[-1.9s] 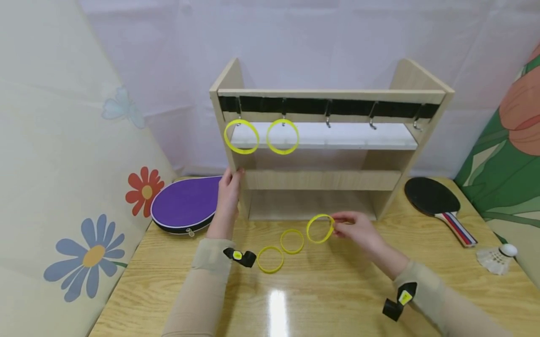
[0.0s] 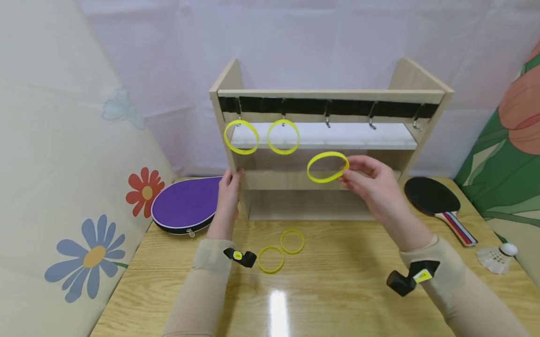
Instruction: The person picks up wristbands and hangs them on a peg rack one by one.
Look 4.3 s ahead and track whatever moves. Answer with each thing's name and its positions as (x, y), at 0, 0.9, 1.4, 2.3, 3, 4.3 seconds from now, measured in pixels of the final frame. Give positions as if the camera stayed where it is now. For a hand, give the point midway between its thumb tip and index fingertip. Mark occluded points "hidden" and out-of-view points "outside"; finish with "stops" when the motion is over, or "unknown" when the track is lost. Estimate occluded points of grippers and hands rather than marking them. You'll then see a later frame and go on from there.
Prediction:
yellow wristband: (327, 168) (333, 141) (334, 137) (329, 139) stops
right hand: (325, 166) (328, 147) (327, 144) (320, 147) (314, 168) (293, 217)

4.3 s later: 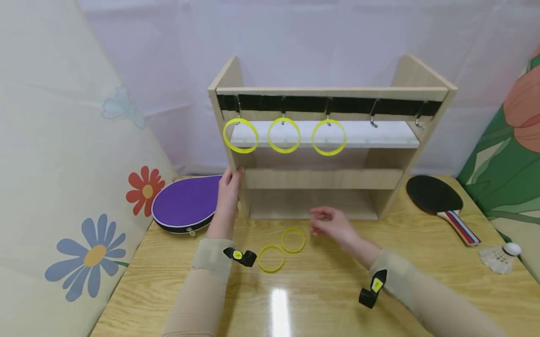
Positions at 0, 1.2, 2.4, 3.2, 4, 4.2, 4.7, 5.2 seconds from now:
yellow wristband: (293, 240) (293, 240) (294, 239) (305, 228) (326, 214) (332, 210) (351, 189) (364, 170)
right hand: (293, 216) (285, 230) (287, 233) (299, 225) (320, 211) (326, 207) (344, 189) (357, 171)

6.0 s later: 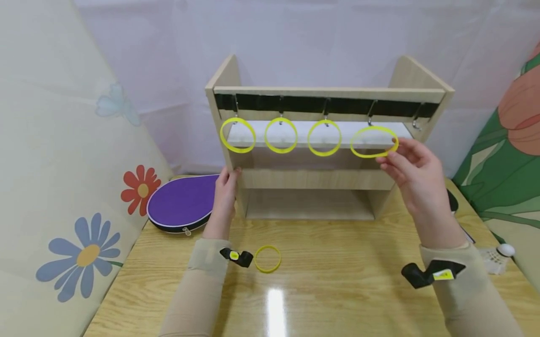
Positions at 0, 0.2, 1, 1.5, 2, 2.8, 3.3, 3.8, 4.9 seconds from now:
right hand: (368, 145) (369, 139) (362, 142) (360, 142) (338, 170) (304, 206) (285, 226) (272, 240) (259, 249)

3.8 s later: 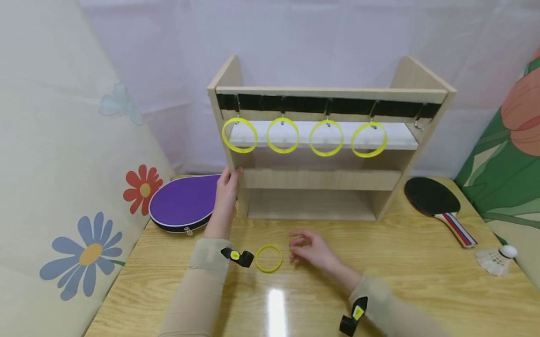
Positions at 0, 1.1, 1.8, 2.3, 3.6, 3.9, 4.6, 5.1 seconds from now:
yellow wristband: (269, 258) (269, 259) (271, 263) (281, 259) (335, 216) (349, 208) (385, 179) (406, 156)
right hand: (273, 240) (261, 249) (265, 252) (274, 248) (328, 212) (342, 203) (380, 175) (402, 151)

